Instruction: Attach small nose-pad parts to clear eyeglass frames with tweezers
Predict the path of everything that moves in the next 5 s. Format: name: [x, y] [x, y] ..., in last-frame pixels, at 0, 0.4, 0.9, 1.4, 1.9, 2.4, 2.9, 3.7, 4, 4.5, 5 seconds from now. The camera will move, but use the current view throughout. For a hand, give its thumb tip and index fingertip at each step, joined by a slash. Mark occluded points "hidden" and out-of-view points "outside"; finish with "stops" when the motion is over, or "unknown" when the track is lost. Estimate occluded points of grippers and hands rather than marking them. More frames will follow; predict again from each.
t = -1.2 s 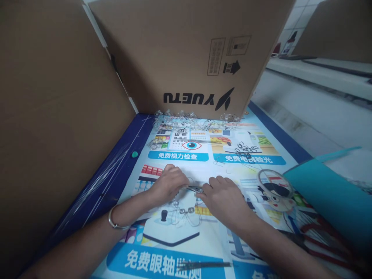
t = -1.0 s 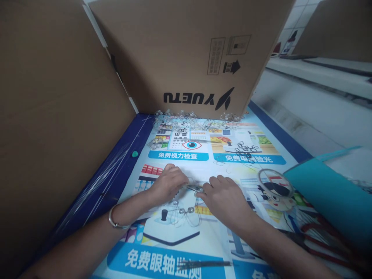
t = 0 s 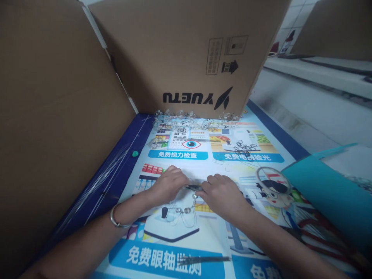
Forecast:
yellow-handled needle-nose pliers: [198, 188] [198, 188] [199, 188] [200, 188] [199, 189] [202, 194] [202, 179] [201, 186] [200, 187] stops
right hand: [199, 191]/[206, 192] [198, 191]/[206, 192] [200, 190]/[207, 192] [201, 191]/[208, 192] [200, 192]/[207, 192] [209, 194]/[207, 192] [206, 184]/[208, 182] [203, 189]/[210, 187] [203, 189]/[209, 187] stops

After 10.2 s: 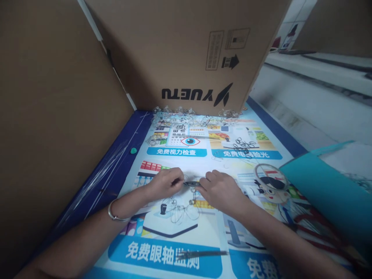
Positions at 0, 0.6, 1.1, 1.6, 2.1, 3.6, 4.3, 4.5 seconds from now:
yellow-handled needle-nose pliers: [196, 184] [205, 191] [204, 190] [201, 184] [201, 187] [201, 191] stops
right hand: [199, 187]/[205, 188] [208, 190]/[217, 196] [208, 189]/[215, 194] [204, 185]/[210, 187] [204, 188]/[211, 192] stops

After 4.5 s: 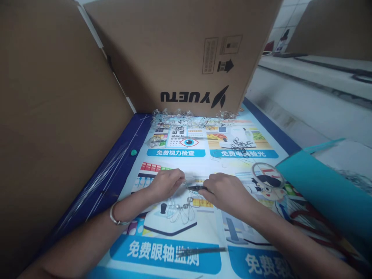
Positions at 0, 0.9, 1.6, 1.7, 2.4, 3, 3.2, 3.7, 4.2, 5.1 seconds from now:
yellow-handled needle-nose pliers: [201, 188] [199, 188] [196, 184] stops
left hand: [183, 179]/[182, 181] [182, 179]/[184, 182] [181, 176]/[181, 180] [181, 176]/[181, 180] [181, 176]/[180, 178] [181, 175]/[180, 178] [181, 175]/[180, 178] [181, 175]/[180, 179] [181, 175]/[180, 178] [179, 171]/[180, 176]
right hand: [202, 188]/[210, 192] [201, 188]/[207, 191] [198, 186]/[204, 187] [198, 186]/[203, 187] [197, 186]/[203, 188] [197, 187]/[204, 188] [197, 187]/[203, 189] [197, 186]/[203, 188] [196, 187]/[202, 189] [199, 184]/[204, 186]

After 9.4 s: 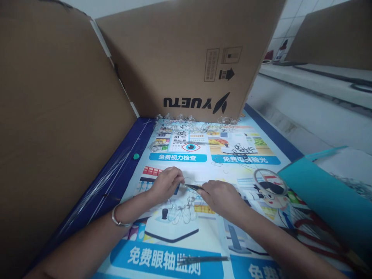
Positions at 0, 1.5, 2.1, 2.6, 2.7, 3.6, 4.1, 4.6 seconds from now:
yellow-handled needle-nose pliers: [198, 188] [198, 188] [200, 182] [204, 176] [204, 175] [224, 198] [222, 197] [224, 194]
wire piece with clear beads and drops: [183, 206] [184, 206] [182, 204] [181, 203] [181, 203] [187, 194] stops
left hand: [182, 176]/[182, 182] [182, 180]/[183, 183] [181, 177]/[182, 180] [181, 174]/[184, 173] stops
right hand: [200, 190]/[206, 194] [201, 191]/[206, 193] [204, 184]/[207, 186] [206, 178]/[209, 181] [207, 178]/[209, 182] [229, 195]/[234, 201] [230, 193]/[233, 201] [232, 192]/[236, 196]

